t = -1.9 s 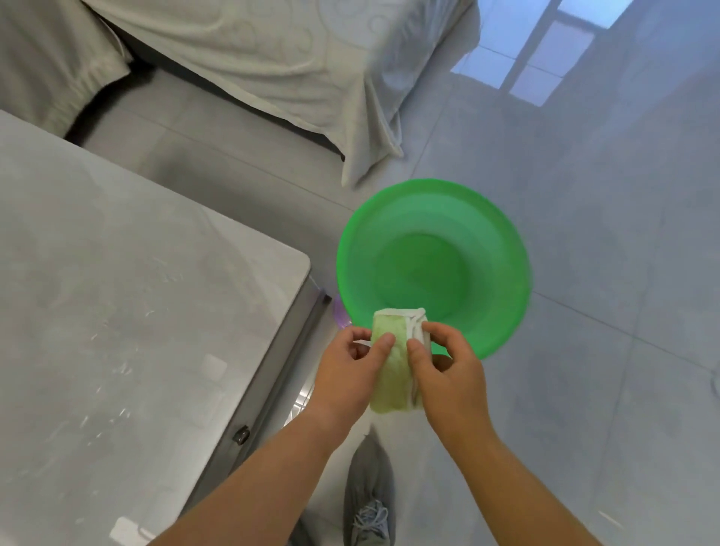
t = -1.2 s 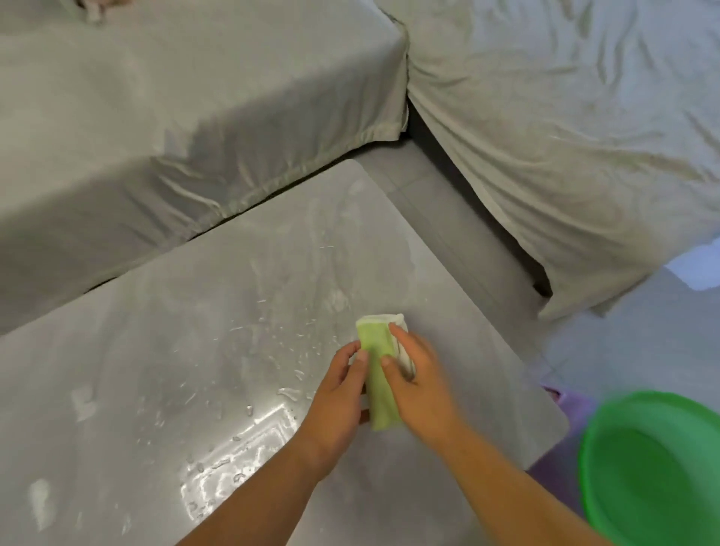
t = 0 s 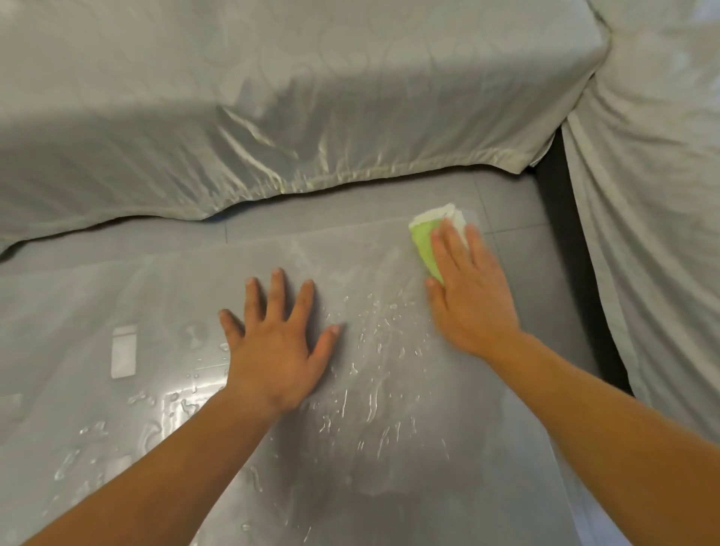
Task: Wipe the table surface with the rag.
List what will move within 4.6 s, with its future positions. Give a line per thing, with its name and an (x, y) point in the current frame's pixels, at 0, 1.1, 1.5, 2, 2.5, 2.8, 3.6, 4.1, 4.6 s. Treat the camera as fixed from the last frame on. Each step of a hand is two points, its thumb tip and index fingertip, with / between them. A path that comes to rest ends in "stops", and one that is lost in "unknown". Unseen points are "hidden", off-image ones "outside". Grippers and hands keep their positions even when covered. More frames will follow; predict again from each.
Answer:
green and white rag: (441, 242) (380, 261) (436, 245) (435, 276) (397, 384) (463, 341) (450, 314) (382, 425) (468, 406)
left hand: (334, 323)/(307, 280) (343, 334)/(305, 280) (346, 336)/(306, 281) (343, 334)/(307, 282) (330, 390)/(317, 343) (353, 450)/(337, 389) (345, 454)/(332, 387) (338, 521)/(331, 443) (362, 529)/(348, 465)
right hand: (432, 278)/(441, 235) (395, 292)/(378, 255) (444, 276)/(433, 239) (426, 311)/(430, 268) (405, 435)/(394, 382) (449, 379)/(461, 333) (431, 343)/(446, 302) (392, 475)/(378, 421) (466, 444)/(467, 395)

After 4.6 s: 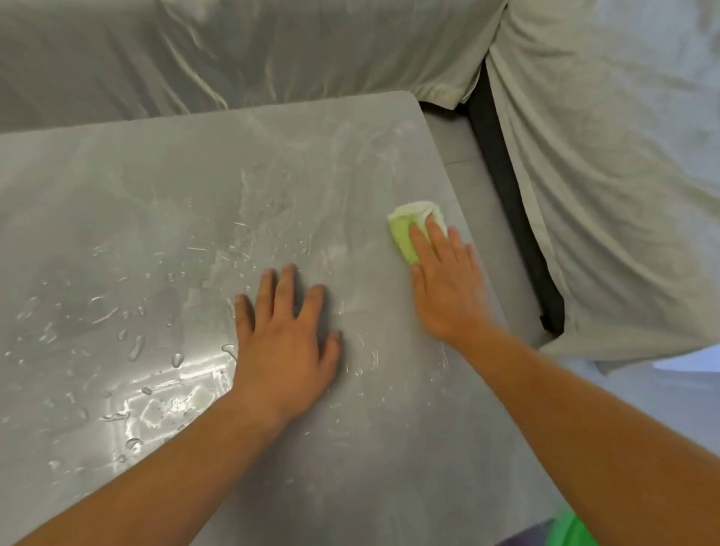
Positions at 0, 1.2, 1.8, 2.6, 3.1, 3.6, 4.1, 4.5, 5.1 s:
green and white rag: (417, 235) (386, 304) (420, 397) (509, 380) (405, 468) (350, 495) (332, 408) (297, 387) (317, 232)
left hand: (334, 330)/(318, 289) (343, 390)/(304, 325) (352, 445)/(316, 383) (378, 449)/(344, 381) (324, 489)/(301, 421) (255, 481)/(252, 418) (248, 467)/(245, 406) (218, 438)/(223, 388) (221, 285)/(210, 247)
right hand: (418, 266)/(416, 229) (397, 346)/(383, 302) (430, 443)/(422, 394) (504, 421)/(504, 374) (405, 527)/(406, 467) outside/(345, 495) (339, 455)/(331, 403) (319, 432)/(301, 383) (318, 270)/(316, 230)

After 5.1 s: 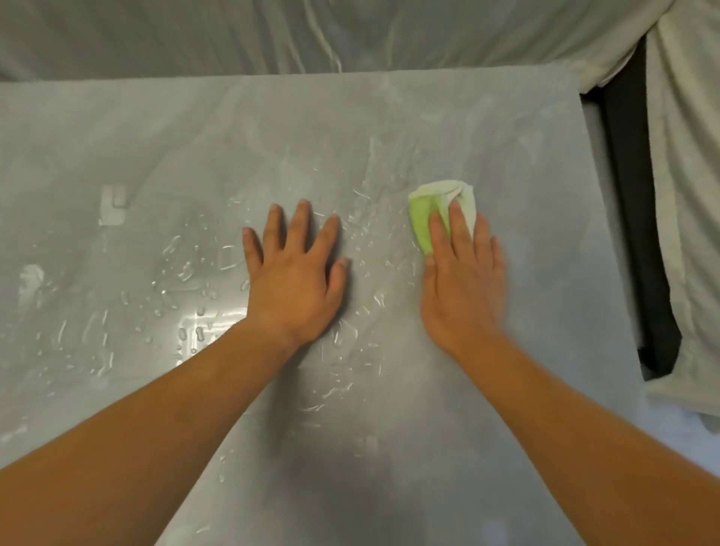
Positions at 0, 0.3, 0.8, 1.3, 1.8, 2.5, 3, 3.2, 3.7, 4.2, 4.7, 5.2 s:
green and white rag: (442, 217) (443, 180) (440, 144) (382, 153) (358, 120) (325, 141) (358, 145) (335, 210) (367, 239) (381, 274) (351, 375) (295, 504)
left hand: (340, 257)/(331, 216) (338, 254)/(332, 221) (323, 181)/(307, 145) (317, 179)/(305, 147) (302, 186)/(294, 157) (290, 195)/(282, 176) (285, 220)/(278, 184) (285, 253)/(285, 220) (298, 316)/(294, 269) (266, 363)/(269, 312) (255, 430)/(258, 367) (213, 514)/(231, 444)
right hand: (435, 258)/(439, 215) (439, 225)/(441, 181) (437, 189)/(437, 142) (397, 199)/(381, 156) (373, 157)/(358, 120) (339, 175)/(323, 144) (368, 178)/(357, 141) (351, 249)/(330, 210) (385, 276)/(366, 239) (390, 319)/(384, 273) (352, 434)/(352, 375) outside/(294, 504)

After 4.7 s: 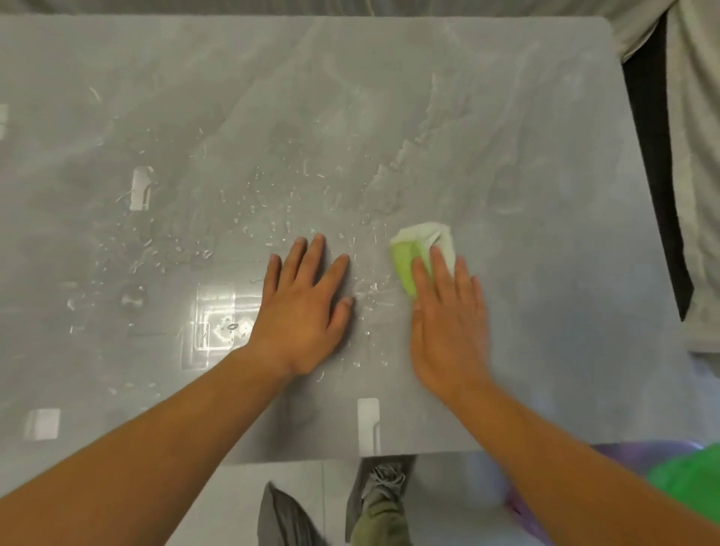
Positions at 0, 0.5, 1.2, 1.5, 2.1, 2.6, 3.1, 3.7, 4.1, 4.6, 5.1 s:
green and white rag: (423, 260) (375, 364) (388, 292) (399, 240) (357, 213) (375, 132) (364, 43) (301, 77) (312, 104) (325, 156) (329, 191)
left hand: (347, 293)/(342, 254) (312, 360)/(321, 313) (294, 316)/(288, 266) (295, 298)/(285, 271) (301, 213)/(284, 196) (281, 121)/(265, 92) (272, 111)/(265, 90) (265, 118)/(265, 94) (255, 126)/(254, 105) (245, 212)/(247, 185) (245, 255)/(242, 214)
right hand: (423, 308)/(422, 262) (374, 419)/(373, 366) (375, 333)/(387, 287) (398, 280)/(398, 239) (371, 263)/(357, 214) (390, 166)/(374, 136) (366, 76)/(364, 46) (318, 111)/(302, 83) (326, 141)/(312, 106) (347, 190)/(326, 158) (342, 233)/(329, 195)

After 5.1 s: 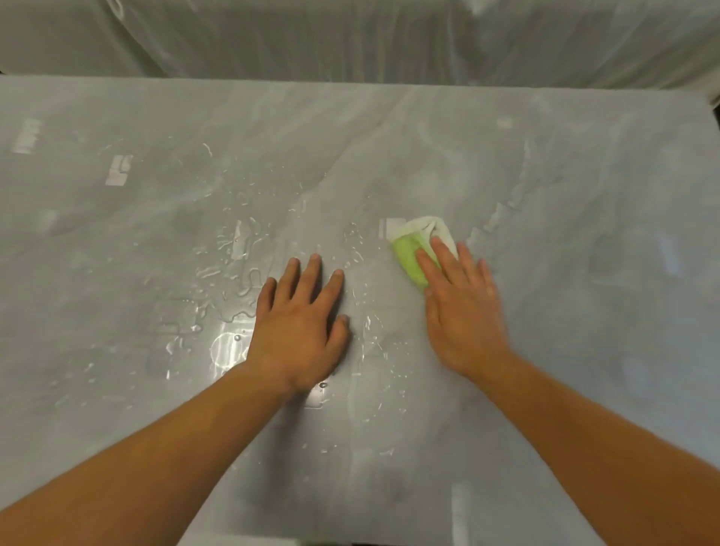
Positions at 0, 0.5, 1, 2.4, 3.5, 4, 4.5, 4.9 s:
green and white rag: (424, 252) (422, 320) (380, 424) (356, 312) (350, 203) (352, 128) (335, 109) (304, 161)
left hand: (343, 314)/(337, 269) (325, 335)/(332, 285) (284, 442)/(298, 384) (275, 360)/(274, 322) (292, 181)/(287, 143) (299, 154)/(296, 119) (288, 153)/(277, 114) (262, 184)/(265, 166)
right hand: (435, 295)/(423, 255) (424, 374)/(420, 322) (381, 488)/(382, 427) (366, 357)/(359, 312) (351, 247)/(349, 209) (357, 164)/(351, 132) (346, 139)/(337, 110) (315, 192)/(303, 162)

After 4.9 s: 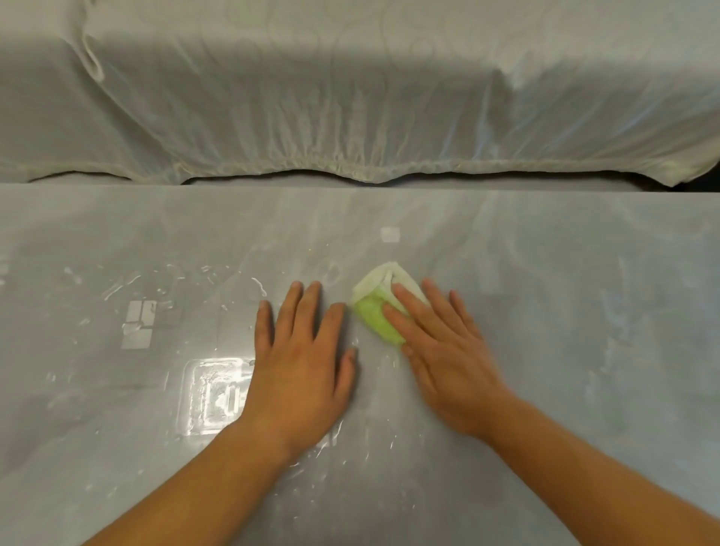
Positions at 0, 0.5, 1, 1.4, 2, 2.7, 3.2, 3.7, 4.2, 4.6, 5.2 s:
green and white rag: (389, 303) (407, 311) (417, 424) (433, 492) outside outside outside outside outside outside (408, 351)
left hand: (350, 347)/(339, 310) (355, 457)/(346, 407) outside/(334, 526) outside/(328, 522) outside outside outside outside outside outside (228, 448)/(231, 404)
right hand: (410, 345)/(387, 303) (427, 351)/(406, 310) (427, 484)/(414, 425) outside/(429, 489) outside outside outside outside outside outside (364, 364)/(378, 315)

